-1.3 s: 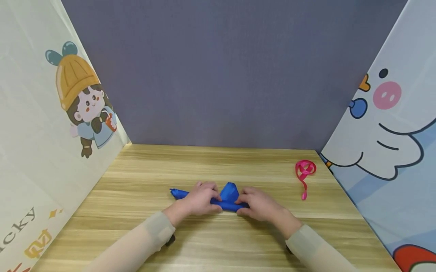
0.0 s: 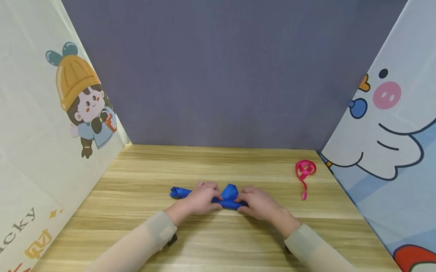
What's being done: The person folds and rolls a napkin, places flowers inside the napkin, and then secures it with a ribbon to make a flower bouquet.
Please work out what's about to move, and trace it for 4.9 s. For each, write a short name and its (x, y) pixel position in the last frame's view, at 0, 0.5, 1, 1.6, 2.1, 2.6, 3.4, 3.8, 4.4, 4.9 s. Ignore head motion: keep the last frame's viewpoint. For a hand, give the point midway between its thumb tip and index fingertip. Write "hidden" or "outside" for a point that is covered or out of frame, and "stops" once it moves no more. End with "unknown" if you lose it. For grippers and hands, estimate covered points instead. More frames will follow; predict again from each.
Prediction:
left hand: (224, 207) (225, 201) (226, 206) (226, 202) (226, 204) (226, 206) (227, 201) (228, 203) (229, 200) (230, 199)

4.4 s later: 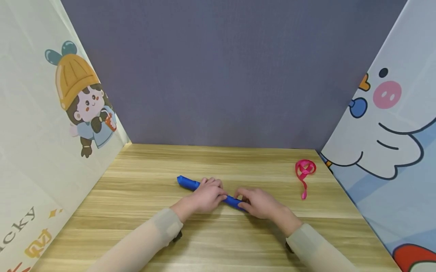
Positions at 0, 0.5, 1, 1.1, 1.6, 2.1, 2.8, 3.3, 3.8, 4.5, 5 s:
pink satin ribbon: (305, 172) (305, 172) (305, 172) (305, 172) (305, 172) (305, 172) (305, 172) (305, 172) (305, 172) (304, 174) (296, 167)
left hand: (229, 199) (230, 199) (234, 198) (234, 198) (234, 201) (233, 203) stops
right hand: (239, 203) (238, 205) (238, 207) (237, 208) (235, 209) (235, 209) (253, 205) (286, 183) (314, 170) (314, 180) (303, 165)

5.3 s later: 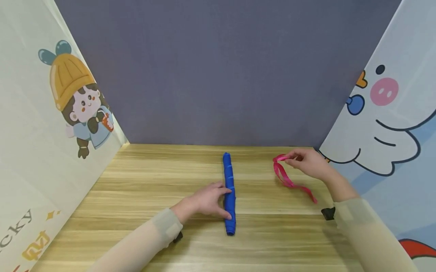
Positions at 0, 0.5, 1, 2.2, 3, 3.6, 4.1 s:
pink satin ribbon: (279, 166) (257, 167) (246, 168) (243, 169) (240, 168) (240, 176) (240, 175)
left hand: (233, 205) (234, 204) (237, 168) (233, 169) (222, 167) (216, 176) (215, 176)
right hand: (288, 162) (268, 162) (255, 165) (250, 170) (255, 168) (263, 179) (262, 179)

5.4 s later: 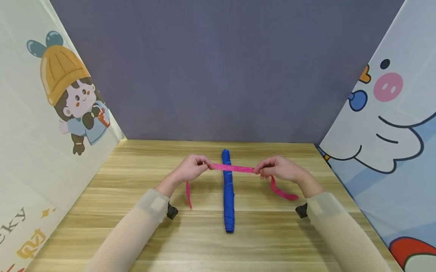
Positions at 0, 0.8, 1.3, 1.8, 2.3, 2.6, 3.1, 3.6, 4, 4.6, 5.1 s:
pink satin ribbon: (236, 168) (228, 145) (229, 150) (232, 159) (234, 164) (215, 189) (235, 174) (237, 174) (237, 173) (235, 181) (235, 183)
left hand: (212, 168) (225, 155) (227, 159) (227, 167) (226, 170) (226, 173) (225, 178) (226, 179) (226, 182) (226, 188) (227, 192)
right hand: (260, 173) (238, 155) (233, 160) (231, 166) (231, 169) (231, 172) (231, 177) (231, 179) (234, 181) (231, 188) (231, 191)

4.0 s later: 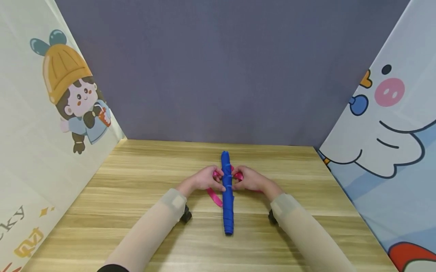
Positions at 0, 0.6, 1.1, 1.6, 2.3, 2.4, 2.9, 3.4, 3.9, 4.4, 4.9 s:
pink satin ribbon: (237, 175) (235, 183) (235, 184) (237, 187) (236, 197) (237, 197) (236, 202) (234, 187) stops
left hand: (226, 184) (226, 189) (227, 194) (226, 196) (226, 205) (226, 205) (225, 208) (212, 188) (205, 183) (201, 183) (198, 181)
right hand: (234, 183) (231, 190) (231, 193) (232, 195) (232, 205) (232, 206) (233, 211) (246, 196) (255, 188) (258, 187) (264, 186)

